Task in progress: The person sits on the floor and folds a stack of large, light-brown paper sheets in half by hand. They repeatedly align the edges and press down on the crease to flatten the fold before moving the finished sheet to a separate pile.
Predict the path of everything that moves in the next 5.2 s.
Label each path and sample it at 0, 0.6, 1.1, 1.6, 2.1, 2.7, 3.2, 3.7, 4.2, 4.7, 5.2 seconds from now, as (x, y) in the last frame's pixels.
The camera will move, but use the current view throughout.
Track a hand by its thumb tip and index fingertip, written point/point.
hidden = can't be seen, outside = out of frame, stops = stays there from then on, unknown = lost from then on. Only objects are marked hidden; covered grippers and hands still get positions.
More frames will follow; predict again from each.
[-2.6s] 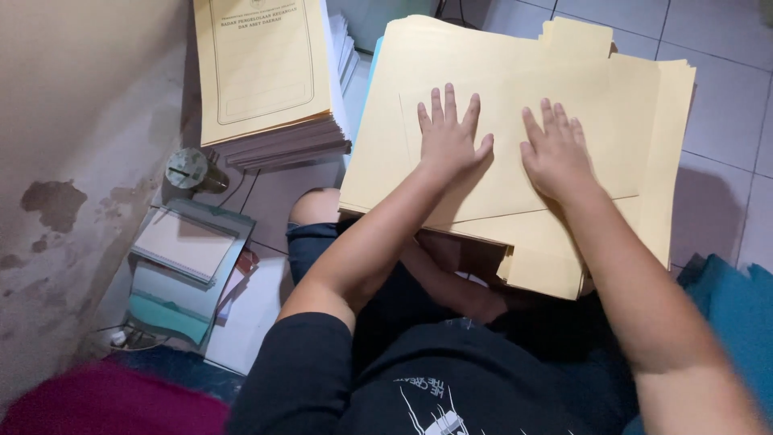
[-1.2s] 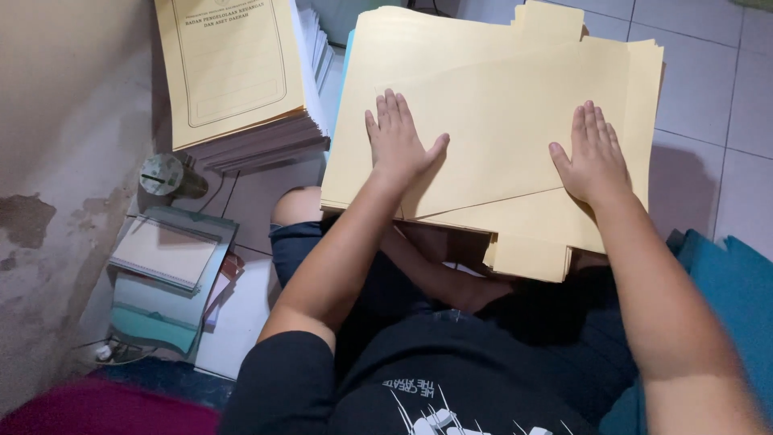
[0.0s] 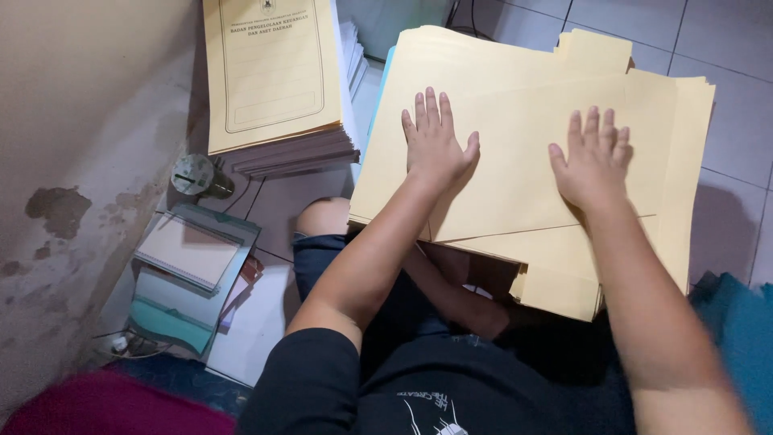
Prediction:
light-brown paper folder: (543, 157) (546, 160) (535, 158) (541, 158) (545, 155) (546, 159) (553, 170) (541, 174) (319, 57) (269, 59) (259, 55)
left hand: (474, 134)/(442, 95) (473, 133)/(448, 97) (485, 139)/(467, 98) (486, 140)/(467, 98) (486, 152)/(477, 116) (505, 241)/(502, 194) (488, 259)/(491, 211) (416, 241)/(429, 221) (233, 146)/(234, 129) (260, 147)/(217, 111) (263, 153)/(211, 112)
right hand: (549, 144)/(574, 113) (536, 104)/(562, 77) (582, 112)/(620, 84) (505, 115)/(522, 79) (601, 147)/(643, 124) (626, 175)/(652, 161) unknown

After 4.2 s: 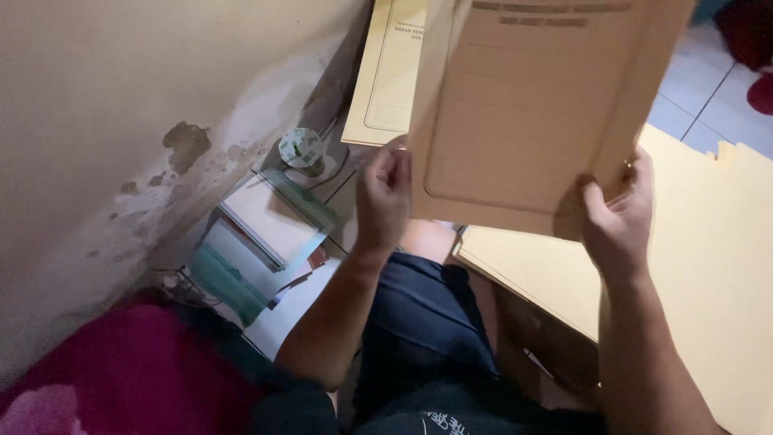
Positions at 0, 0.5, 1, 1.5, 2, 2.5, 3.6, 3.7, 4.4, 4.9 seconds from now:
light-brown paper folder: (531, 103) (429, 70) (429, 66) (436, 88) stops
light-brown paper folder: (688, 266) (688, 266) (688, 266) (680, 265) (679, 286) (684, 282) (713, 276) (716, 281) (734, 300) (742, 302)
left hand: (404, 155)/(410, 139) (397, 153)/(362, 103) (395, 158)/(360, 103) (476, 243)/(464, 221) (474, 223)/(468, 210) (478, 231)/(470, 214) (622, 361)/(645, 317) (619, 367)/(643, 317) (599, 367)/(637, 316) (620, 347)/(644, 321)
right hand: (587, 178)/(608, 142) (479, 111)/(499, 78) (478, 129)/(514, 96) outside (750, 376)/outside (761, 368)/outside (623, 406)/(654, 355) (625, 409)/(655, 358) (653, 411)/(667, 376) (631, 344)/(672, 321)

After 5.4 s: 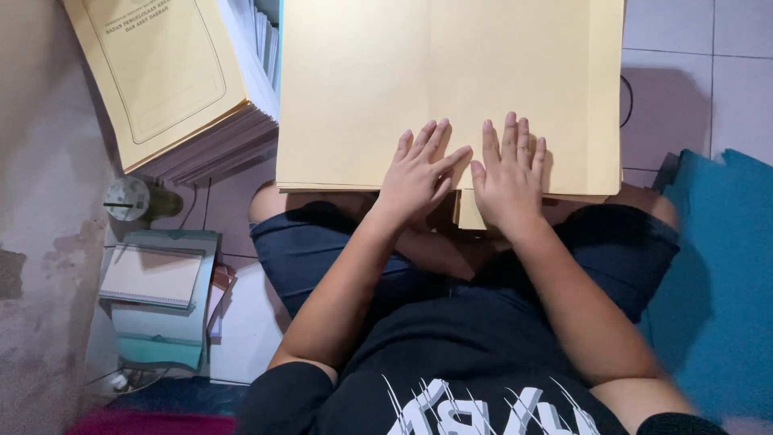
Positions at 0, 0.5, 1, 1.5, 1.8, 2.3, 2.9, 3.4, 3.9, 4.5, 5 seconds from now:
light-brown paper folder: (449, 87) (453, 83) (456, 80) (456, 78) (454, 77) (457, 77) (457, 85) (391, 74) (390, 75) (385, 80) (384, 82)
left hand: (451, 176)/(469, 149) (454, 176)/(470, 150) (454, 174)/(470, 147) (457, 173)/(470, 148) (455, 174)/(471, 150) (483, 189)/(469, 148) (489, 166)/(499, 161) (436, 168)/(444, 160) (482, 197)/(508, 173) (475, 194)/(504, 174) (475, 194)/(506, 174)
right hand: (474, 163)/(488, 125) (496, 145)/(521, 106) (482, 140)/(507, 102) (485, 150)/(504, 111) (471, 155)/(487, 119) (511, 145)/(536, 106) (662, 149)/(657, 134) (523, 168)/(523, 133) (507, 149)/(515, 108) (500, 110)/(520, 68) (509, 45)/(527, 7)

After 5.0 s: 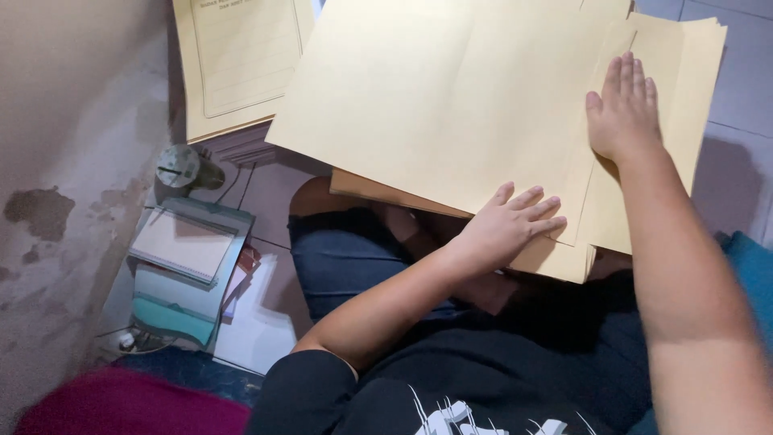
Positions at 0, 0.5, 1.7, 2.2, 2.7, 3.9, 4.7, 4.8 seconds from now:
light-brown paper folder: (457, 103) (459, 108) (556, 204) (560, 122) (516, 123) (531, 128) stops
left hand: (526, 231)/(563, 218) (525, 232)/(562, 218) (540, 322)/(546, 278) (412, 116)/(411, 104) (412, 95)/(386, 71) (464, 102)/(425, 64) (470, 102)/(457, 64) (471, 101)/(457, 63)

